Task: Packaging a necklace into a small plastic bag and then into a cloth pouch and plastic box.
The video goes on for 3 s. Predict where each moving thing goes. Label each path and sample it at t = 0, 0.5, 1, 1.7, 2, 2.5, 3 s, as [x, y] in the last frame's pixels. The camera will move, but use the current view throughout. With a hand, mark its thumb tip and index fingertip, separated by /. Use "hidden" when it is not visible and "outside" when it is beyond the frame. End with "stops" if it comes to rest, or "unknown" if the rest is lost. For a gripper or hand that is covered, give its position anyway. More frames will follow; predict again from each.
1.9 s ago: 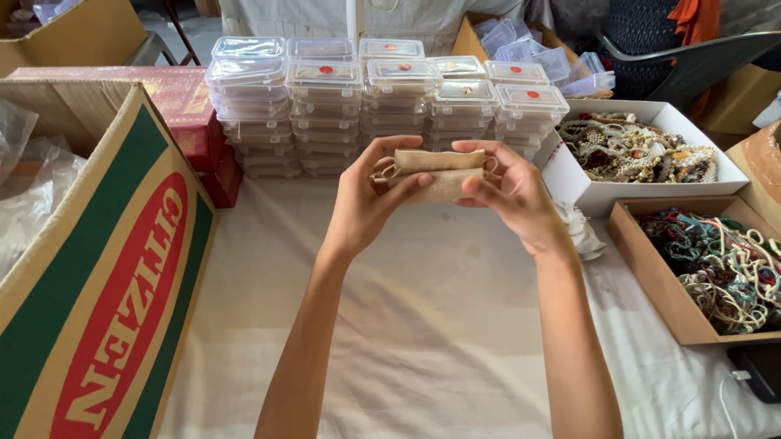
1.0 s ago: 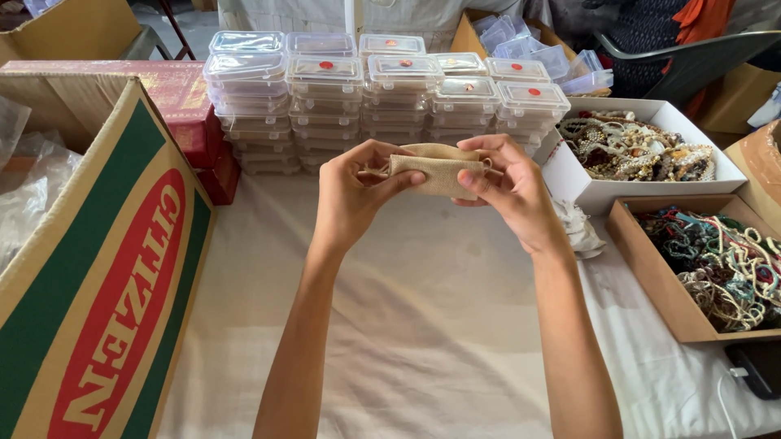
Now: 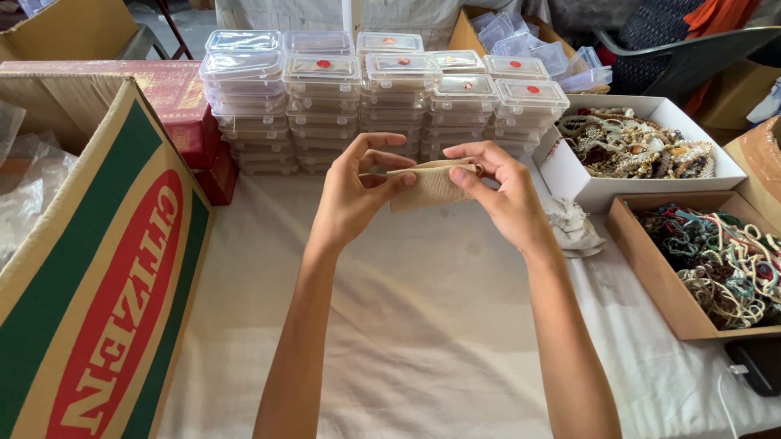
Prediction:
beige cloth drawstring pouch: [432, 184] [425, 196] [424, 250] [431, 251] [431, 248] [443, 252] [443, 252]
crumpled white rag: [574, 228] [574, 228] [574, 228] [574, 228] [574, 228] [574, 228] [557, 239]
left hand: [417, 174]/[406, 140] [425, 186]/[412, 159] [414, 237]/[409, 221] [413, 245]/[422, 244] [414, 255]/[419, 238] [443, 209]/[445, 195] [453, 225]/[447, 192]
right hand: [453, 172]/[449, 153] [449, 177]/[449, 167] [437, 233]/[442, 229] [452, 241]/[438, 238] [453, 247]/[438, 238] [549, 183]/[551, 170] [550, 231]/[539, 225]

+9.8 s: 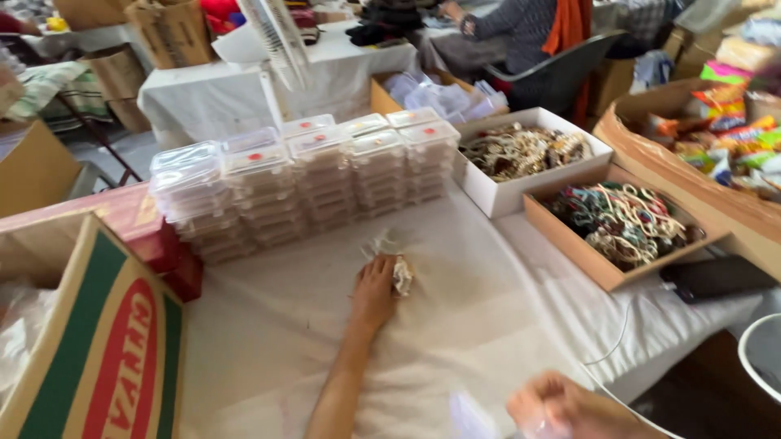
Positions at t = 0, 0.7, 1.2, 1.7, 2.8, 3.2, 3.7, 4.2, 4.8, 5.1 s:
beige cloth drawstring pouch: [407, 265] [407, 265] [407, 265] [407, 265] [407, 265] [407, 265] [407, 265] [405, 267] [402, 271] [388, 257]
crumpled white rag: [395, 267] [389, 237] [398, 240] [397, 246] [390, 247] [392, 247] [380, 236] [419, 232] [504, 217] [517, 216]
clear hinged plastic box: [486, 417] [479, 266] stops
left hand: [395, 288]/[396, 256] [399, 241]/[393, 228] [404, 249]/[399, 233] [401, 267]/[397, 240] [398, 262]/[384, 230] [405, 250]/[386, 221] [379, 220]/[388, 221] [418, 223]/[413, 200] [416, 276]/[400, 261] [391, 265]/[382, 258]
right hand: [547, 421]/[563, 426] outside/[653, 400] unknown

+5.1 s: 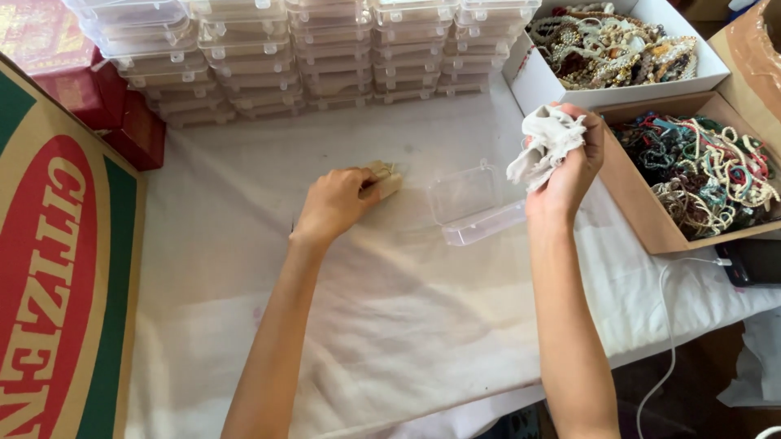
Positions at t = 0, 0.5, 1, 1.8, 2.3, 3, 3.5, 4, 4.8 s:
beige cloth drawstring pouch: [379, 183] [349, 177] [300, 176] stops
crumpled white rag: [545, 145] [546, 148] [566, 144] [442, 174] [417, 189] [418, 195] [394, 190] [404, 206] [403, 202]
clear hinged plastic box: [476, 206] [476, 206] [476, 206] [415, 193] [391, 177] [390, 192] [388, 183] [397, 186] [392, 188]
left hand: [380, 193]/[372, 184] [343, 162]/[325, 136] [424, 187]/[417, 164] [408, 211]/[400, 171] [411, 216]/[386, 166] [413, 231]/[389, 173] [410, 226]/[386, 170] [407, 226]/[386, 172] [408, 232]/[386, 177]
right hand: [567, 118]/[567, 114] [567, 122]/[566, 114] [589, 124]/[603, 114] [437, 176]/[441, 157] [414, 190]/[415, 190] [413, 186]/[425, 201] [391, 211]/[403, 199] [384, 217]/[414, 212] [393, 215]/[415, 206]

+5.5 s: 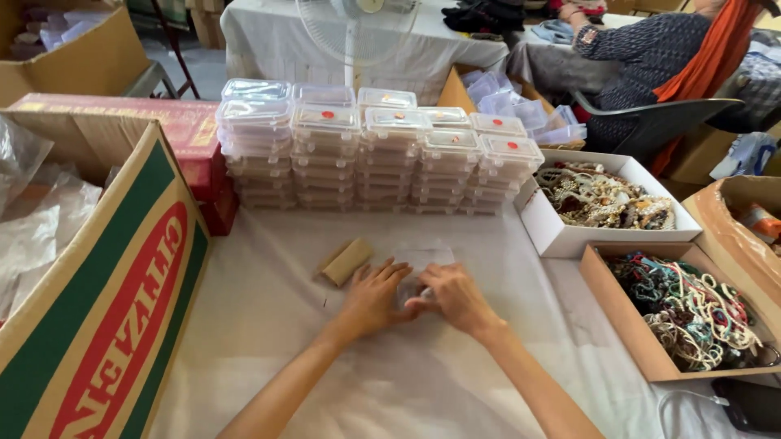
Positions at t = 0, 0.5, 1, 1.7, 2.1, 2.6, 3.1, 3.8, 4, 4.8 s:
crumpled white rag: [417, 291] [438, 287] [436, 285] [419, 294] [436, 282] [413, 290] [413, 292] [430, 292] [433, 290] [420, 291]
right hand: [407, 306]/[424, 290] [423, 307]/[442, 298] [422, 306]/[438, 291] [416, 319]/[429, 301] [426, 307]/[438, 289] [417, 308]/[423, 300] [411, 322]/[420, 295] [420, 311]/[437, 295] [422, 311]/[440, 290] [421, 318]/[434, 299]

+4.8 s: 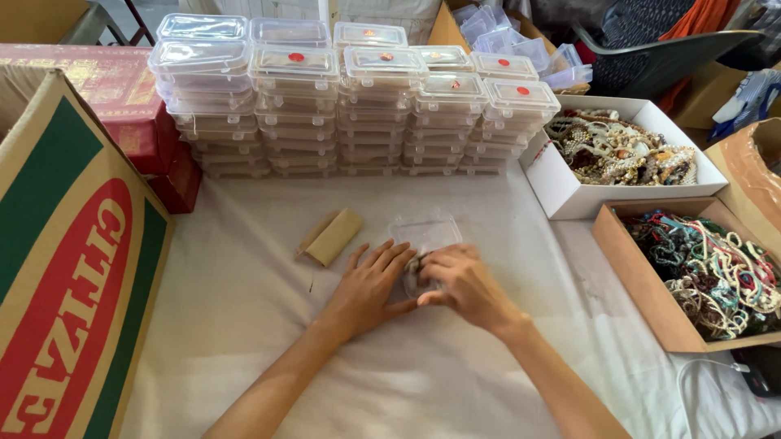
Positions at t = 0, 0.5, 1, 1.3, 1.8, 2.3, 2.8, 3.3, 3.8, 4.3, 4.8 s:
beige cloth drawstring pouch: [331, 237] [331, 237] [331, 237] [331, 237] [331, 237] [331, 237] [331, 237] [331, 237] [342, 233] [342, 213] [438, 254]
crumpled white rag: [415, 272] [418, 269] [421, 267] [440, 257] [440, 283] [428, 274] [444, 268] [450, 246] [524, 231] [552, 247] [552, 247]
clear hinged plastic box: [428, 252] [430, 251] [428, 254] [428, 255] [434, 255] [435, 254] [433, 257] [436, 261] [438, 256] [432, 258] [434, 273]
left hand: [420, 304]/[410, 248] [423, 305]/[409, 250] [425, 305]/[412, 249] [425, 303]/[411, 248] [424, 304]/[413, 248] [423, 304]/[415, 249] [425, 305]/[415, 252] [423, 306]/[414, 253] [340, 227]/[334, 214] [333, 238]/[321, 220] [424, 263]/[422, 253]
right hand: [418, 304]/[431, 279] [417, 285]/[426, 268] [429, 277]/[425, 269] [428, 275]/[440, 268] [420, 286]/[425, 285] [420, 305]/[434, 273] [423, 286]/[447, 270] [462, 239]/[461, 237] [510, 234]/[516, 222] [441, 278]/[442, 256] [451, 254]/[454, 231]

